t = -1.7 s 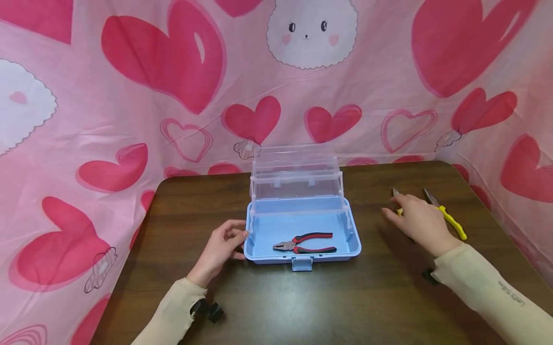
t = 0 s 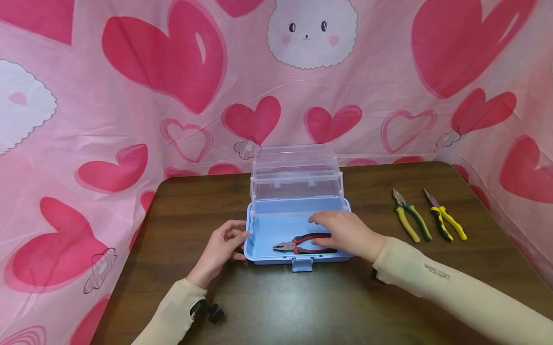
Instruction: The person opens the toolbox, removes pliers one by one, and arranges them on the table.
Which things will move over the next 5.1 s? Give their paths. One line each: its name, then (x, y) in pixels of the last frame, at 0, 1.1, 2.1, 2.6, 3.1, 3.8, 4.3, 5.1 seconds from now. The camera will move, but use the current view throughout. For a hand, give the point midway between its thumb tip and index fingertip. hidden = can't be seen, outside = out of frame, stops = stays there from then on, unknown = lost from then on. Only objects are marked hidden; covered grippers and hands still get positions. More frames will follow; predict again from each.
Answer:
red and black pliers: (301, 244) (301, 246) (302, 242) (303, 242) (307, 239) (327, 222) (366, 201) (376, 209)
right hand: (311, 235) (304, 249) (304, 247) (302, 247) (307, 245) (326, 227) (366, 203) (379, 212)

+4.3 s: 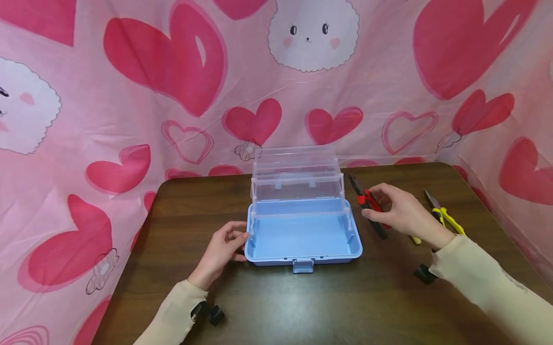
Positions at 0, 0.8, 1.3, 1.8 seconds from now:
red and black pliers: (367, 204) (377, 211) stops
right hand: (368, 206) (380, 213) (377, 218) (377, 218)

